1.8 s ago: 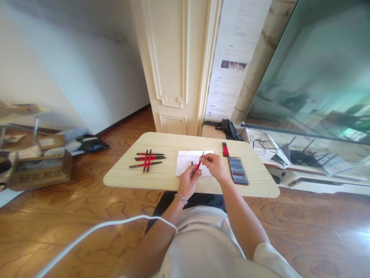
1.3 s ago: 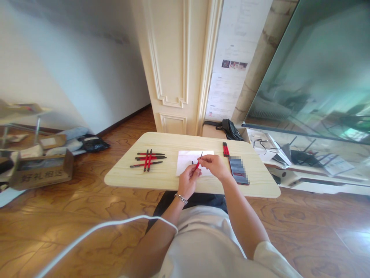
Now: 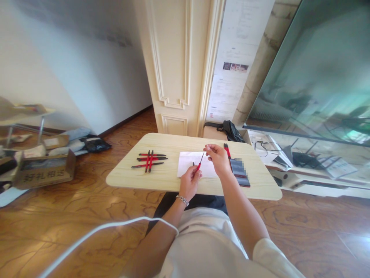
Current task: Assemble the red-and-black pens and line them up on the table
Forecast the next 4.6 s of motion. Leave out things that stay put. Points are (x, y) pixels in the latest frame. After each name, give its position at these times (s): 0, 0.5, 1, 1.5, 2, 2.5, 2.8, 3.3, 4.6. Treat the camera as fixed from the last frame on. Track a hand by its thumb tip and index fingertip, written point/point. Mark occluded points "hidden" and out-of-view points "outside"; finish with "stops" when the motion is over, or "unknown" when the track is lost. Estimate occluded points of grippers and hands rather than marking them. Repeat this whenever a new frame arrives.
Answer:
thin pen refill: (202, 157) (200, 157) (193, 157) (196, 156) (201, 157) (202, 157) (202, 158) (203, 157) hidden
black pen grip section: (193, 164) (193, 164) (197, 163) (200, 163) (206, 147) (205, 148) (206, 148) (206, 149) (204, 158)
right hand: (207, 147)/(206, 147) (201, 157)/(200, 157) (195, 165)/(198, 165) (200, 159)/(200, 163) (210, 141)/(209, 141) (209, 143)/(208, 142) (209, 143)/(208, 142) (209, 144)/(208, 142) (202, 160)/(203, 163)

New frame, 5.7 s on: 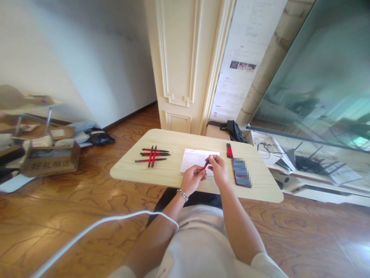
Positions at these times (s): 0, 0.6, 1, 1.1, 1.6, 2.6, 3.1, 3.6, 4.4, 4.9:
red-and-black pen (red barrel): (205, 167) (205, 167) (205, 166) (205, 167) (205, 167) (203, 163) (221, 167) (226, 166) (208, 161) (204, 162)
left hand: (206, 171)/(205, 171) (206, 171)/(206, 172) (206, 172)/(205, 172) (206, 172)/(205, 173) (206, 173)/(205, 173) (206, 168)/(206, 163) (193, 170)/(195, 167) (197, 172)/(199, 171) (189, 170)/(192, 168) (191, 171)/(193, 172)
right hand: (211, 157)/(208, 158) (210, 157)/(206, 158) (210, 157)/(206, 159) (208, 158)/(208, 160) (209, 157)/(206, 160) (217, 160)/(213, 160) (235, 155)/(229, 162) (240, 154)/(231, 160) (208, 158)/(204, 161) (197, 162)/(196, 164)

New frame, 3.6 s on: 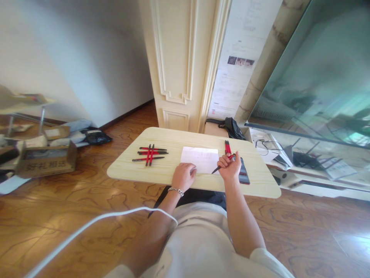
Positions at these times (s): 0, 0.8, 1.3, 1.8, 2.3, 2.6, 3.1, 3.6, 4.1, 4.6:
red-and-black pen (red barrel): (224, 163) (207, 159) (202, 160) (199, 161) (199, 161) (208, 158) (215, 158) (215, 158) (212, 159) (194, 162)
left hand: (196, 170)/(198, 168) (187, 168)/(190, 166) (189, 169)/(191, 170) (188, 170)/(190, 171) (188, 170)/(190, 171) (188, 170)/(190, 170) (188, 174)/(190, 174) (194, 180)/(196, 182) (200, 181)/(202, 177) (193, 160)/(194, 162)
right hand: (238, 151)/(230, 157) (206, 155)/(203, 158) (195, 160)/(194, 162) (193, 163)/(192, 165) (193, 163)/(193, 164) (207, 152)/(200, 158) (214, 151)/(211, 152) (229, 149)/(216, 158) (224, 147)/(219, 147) (206, 165)/(205, 166)

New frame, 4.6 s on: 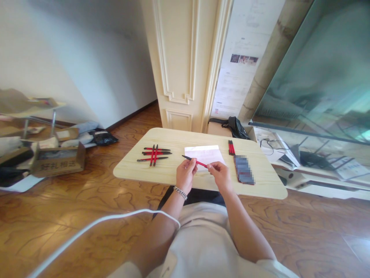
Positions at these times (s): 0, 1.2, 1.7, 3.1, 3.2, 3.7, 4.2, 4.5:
red-and-black pen (red barrel): (197, 162) (237, 147) stops
red-and-black pen (red barrel): (156, 155) (156, 155) (156, 155) (155, 153) (156, 154) (201, 158) (209, 165) (206, 167)
left hand: (196, 160)/(197, 162) (190, 165)/(188, 163) (189, 165)/(188, 164) (158, 161)/(153, 163) (158, 161)/(154, 163) (198, 170)/(197, 174) (200, 173)/(201, 171) (197, 173)/(198, 173)
right hand: (209, 165)/(209, 166) (238, 151)/(242, 153) (235, 150)/(238, 152) (216, 161)/(215, 163) (215, 162)/(215, 163) (206, 163)/(205, 160) (208, 163)/(209, 160) (204, 167)/(207, 168)

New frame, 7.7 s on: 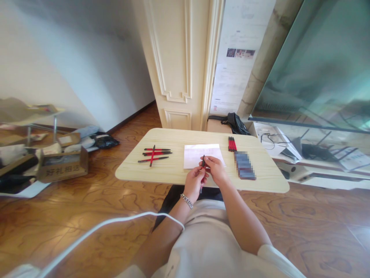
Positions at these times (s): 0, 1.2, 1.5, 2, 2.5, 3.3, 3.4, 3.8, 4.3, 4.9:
red-and-black pen (red barrel): (203, 173) (203, 174) (203, 175) (199, 181) (195, 181) (197, 182) stops
black pen grip section: (203, 159) (204, 160) (204, 160) (206, 147) (199, 157) (201, 160) stops
left hand: (206, 169)/(207, 169) (205, 169)/(205, 168) (206, 169)/(206, 169) (202, 171)/(202, 170) (198, 170)/(198, 169) (201, 170)/(200, 171) stops
right hand: (205, 157)/(202, 159) (205, 159)/(205, 161) (205, 159)/(203, 160) (206, 146)/(204, 149) (198, 159)/(199, 160) (204, 154)/(206, 159) (204, 157)/(207, 161) (204, 157)/(207, 161) stops

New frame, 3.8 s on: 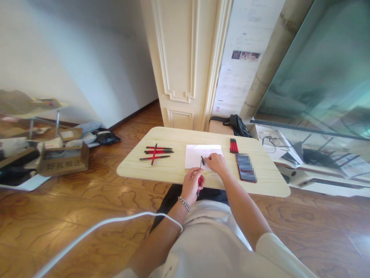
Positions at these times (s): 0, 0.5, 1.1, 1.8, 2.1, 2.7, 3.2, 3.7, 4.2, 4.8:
red-and-black pen (red barrel): (199, 182) (202, 184) (201, 183) (206, 181) (208, 186) (206, 179) (208, 176) (216, 159) (216, 160) (213, 158)
thin pen refill: (201, 164) (209, 158) stops
left hand: (203, 171)/(202, 171) (207, 172)/(207, 172) (205, 172)/(205, 171) (208, 171)/(204, 165) (211, 173)/(209, 168) (204, 168)/(201, 165) (205, 166)/(203, 162) (201, 168)/(201, 167) (196, 167)/(196, 165) (196, 169)/(196, 168)
right hand: (206, 158)/(209, 162) (210, 157)/(207, 160) (207, 158)/(208, 159) (210, 171)/(207, 177) (213, 160)/(212, 160) (210, 166)/(209, 167) (209, 175)/(209, 176) (216, 161)/(217, 162) (228, 162)/(225, 166) (214, 158)/(216, 160)

